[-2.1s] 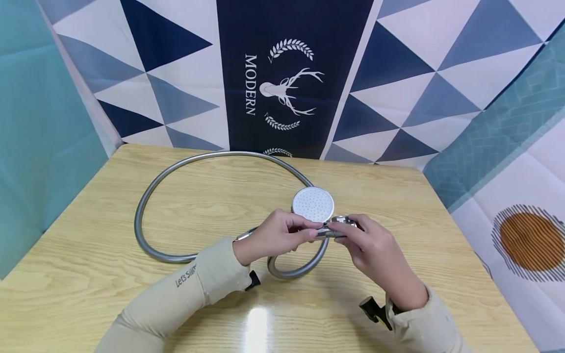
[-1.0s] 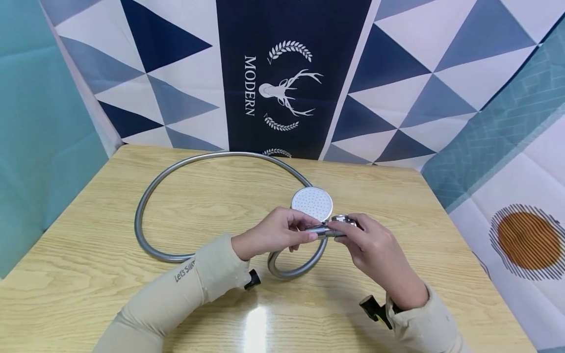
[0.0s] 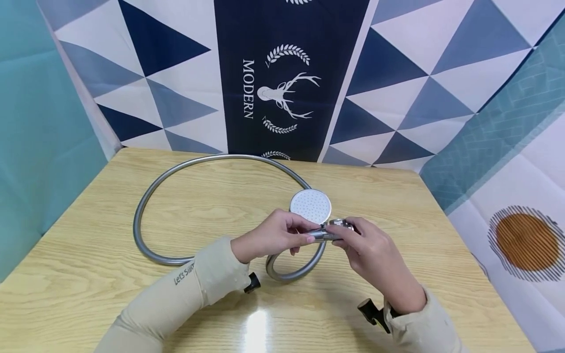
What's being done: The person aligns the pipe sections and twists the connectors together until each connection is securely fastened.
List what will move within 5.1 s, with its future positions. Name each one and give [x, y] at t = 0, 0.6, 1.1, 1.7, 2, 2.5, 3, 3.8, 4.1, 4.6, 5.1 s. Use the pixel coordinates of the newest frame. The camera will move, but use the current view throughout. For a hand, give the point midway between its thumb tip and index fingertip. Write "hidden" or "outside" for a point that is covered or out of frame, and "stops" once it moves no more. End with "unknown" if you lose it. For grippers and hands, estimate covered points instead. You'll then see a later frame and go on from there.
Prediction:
chrome valve fitting: [339, 230] [339, 230] [338, 232] [338, 233] [338, 233] [339, 232] [341, 230] [343, 231] [345, 232] [351, 234] [348, 235]
left hand: [327, 234] [327, 237] [326, 244] [327, 247] [322, 245] [326, 245] [326, 243] [327, 243] [329, 243] [335, 241] [333, 239]
right hand: [340, 233] [340, 233] [338, 236] [337, 237] [337, 238] [340, 237] [343, 234] [344, 235] [345, 235] stops

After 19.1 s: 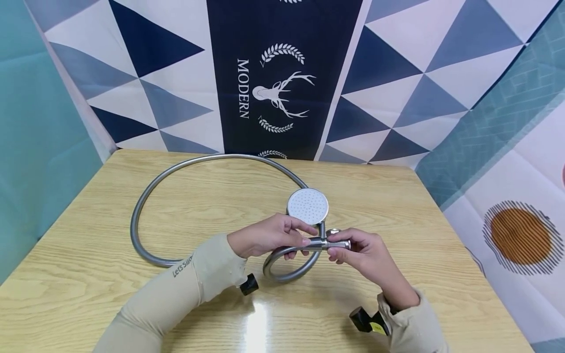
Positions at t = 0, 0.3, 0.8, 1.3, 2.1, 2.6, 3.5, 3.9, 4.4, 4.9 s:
chrome valve fitting: [336, 243] [334, 247] [333, 247] [332, 248] [329, 249] [325, 252] [327, 247] stops
left hand: [322, 241] [323, 249] [321, 247] [317, 253] [319, 255] [316, 259] [317, 254] [313, 253] [309, 255] [308, 254]
right hand: [335, 247] [332, 250] [332, 250] [331, 252] [330, 254] [326, 256] [328, 251] stops

